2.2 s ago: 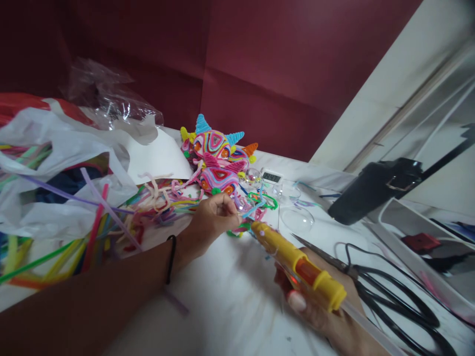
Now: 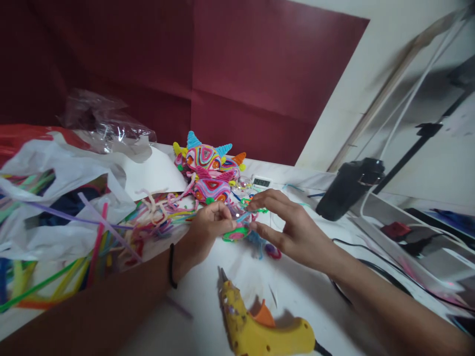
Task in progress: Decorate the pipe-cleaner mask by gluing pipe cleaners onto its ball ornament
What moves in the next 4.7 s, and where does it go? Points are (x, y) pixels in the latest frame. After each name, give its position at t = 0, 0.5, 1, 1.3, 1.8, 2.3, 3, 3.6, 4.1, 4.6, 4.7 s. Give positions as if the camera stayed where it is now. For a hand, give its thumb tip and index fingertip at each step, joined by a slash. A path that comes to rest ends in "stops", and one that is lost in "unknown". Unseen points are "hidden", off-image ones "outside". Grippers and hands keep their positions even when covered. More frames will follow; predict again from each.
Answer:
clear ball ornament wrapped with green, pink and blue pipe cleaners: (235, 223) (237, 225) (239, 226) (239, 226) (239, 226) (239, 226) (238, 226) (239, 225) (244, 224) (252, 229) (252, 232)
left hand: (235, 223)/(228, 221) (237, 227)/(230, 224) (239, 229)/(231, 225) (238, 229)/(230, 225) (237, 228)/(228, 224) (238, 227)/(229, 224) (237, 227)/(228, 223) (237, 226)/(226, 222) (242, 225)/(229, 223) (247, 225)/(242, 225) (249, 225)/(246, 224)
right hand: (253, 223)/(247, 212) (248, 223)/(250, 215) (247, 228)/(251, 215) (246, 227)/(252, 221) (245, 225)/(251, 225) (242, 227)/(251, 226) (241, 226)/(252, 228) (246, 227)/(255, 213) (252, 227)/(252, 216) (259, 232)/(256, 218) (259, 236)/(255, 222)

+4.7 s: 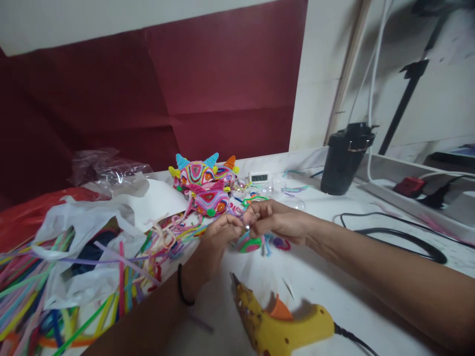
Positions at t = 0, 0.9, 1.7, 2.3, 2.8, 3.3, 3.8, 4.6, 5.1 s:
yellow hot glue gun: (274, 327) (274, 327) (274, 327) (274, 327) (274, 327) (274, 327) (274, 327) (274, 327) (276, 294)
clear ball ornament wrapped with green, pink and blue pipe cleaners: (247, 234) (247, 238) (246, 236) (247, 237) (246, 236) (245, 235) (244, 235) (222, 213) (211, 201)
left hand: (242, 229)/(241, 229) (247, 238)/(237, 234) (242, 234)/(237, 236) (251, 240)/(244, 239) (243, 239)/(236, 237) (241, 234)/(234, 234) (241, 234)/(234, 233) (216, 217)/(213, 219) (205, 204)/(197, 206)
right hand: (254, 236)/(248, 224) (254, 241)/(246, 227) (255, 238)/(243, 227) (256, 243)/(241, 220) (255, 235)/(243, 214) (252, 225)/(248, 224) (258, 224)/(255, 234) (279, 284)/(267, 277) unknown

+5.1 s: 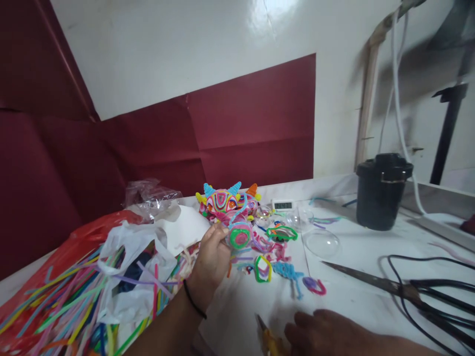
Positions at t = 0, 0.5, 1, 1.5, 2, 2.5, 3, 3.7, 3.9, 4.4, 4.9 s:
yellow hot glue gun: (311, 343) (310, 295) (308, 245) (302, 259) (299, 257) (303, 252) (305, 250) (306, 253) (304, 253) (304, 249) (303, 256)
clear ball ornament wrapped with green, pink and blue pipe cleaners: (240, 232) (249, 223) (246, 225) stops
left hand: (235, 234)/(229, 236) (240, 218)/(232, 219) (240, 223)/(232, 222) (239, 226)/(233, 226) stops

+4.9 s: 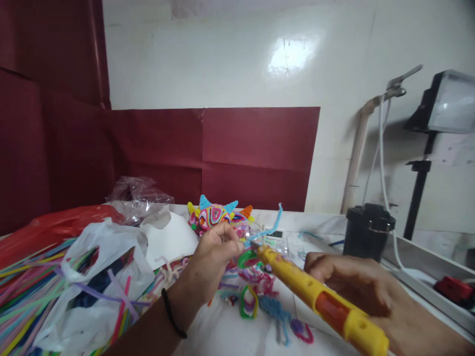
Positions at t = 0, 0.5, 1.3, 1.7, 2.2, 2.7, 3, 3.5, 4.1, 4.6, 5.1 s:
yellow hot glue gun: (315, 295) (317, 293) (316, 295) (315, 295) (318, 294) (318, 290) (327, 285) (329, 278) (336, 271) (333, 274) (339, 271)
right hand: (330, 323)/(318, 303) (345, 321)/(317, 299) (333, 331)/(319, 305) (325, 327)/(318, 306) (341, 331)/(322, 304) (342, 327)/(323, 299) (350, 319)/(326, 298) (373, 317)/(328, 293) (375, 308)/(328, 289) (393, 314)/(327, 282) (373, 296)/(328, 282)

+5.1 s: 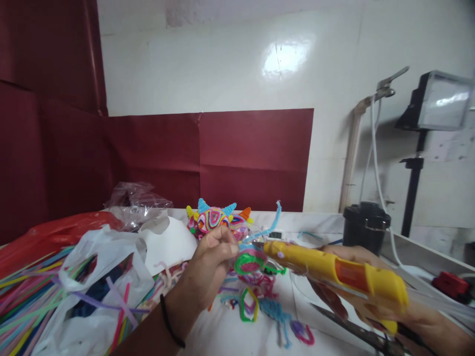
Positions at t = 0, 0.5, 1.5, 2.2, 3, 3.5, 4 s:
right hand: (366, 294)/(324, 282) (380, 306)/(328, 285) (390, 315)/(325, 288) (368, 298)/(331, 288) (380, 301)/(332, 282) (395, 312)/(333, 280) (393, 310)/(335, 285)

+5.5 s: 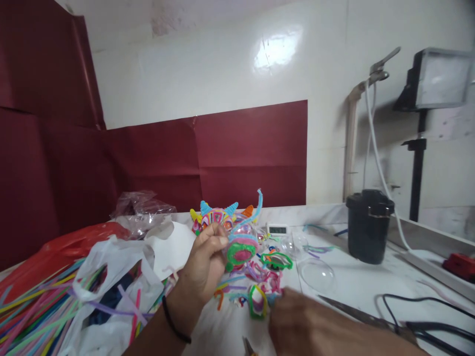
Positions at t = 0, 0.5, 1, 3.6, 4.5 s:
yellow hot glue gun: (254, 351) outside stops
clear ball ornament wrapped with green, pink and blue pipe cleaners: (242, 247) (284, 273) (281, 272) (287, 275) (311, 303)
left hand: (228, 241)/(220, 242) (271, 267)/(262, 267) (267, 266)/(257, 268) (267, 265)/(268, 249) (307, 287)/(293, 277)
right hand: (285, 349)/(276, 351) (306, 262)/(299, 261) (297, 266)/(310, 275) (299, 264)/(294, 255) (307, 298)/(300, 279)

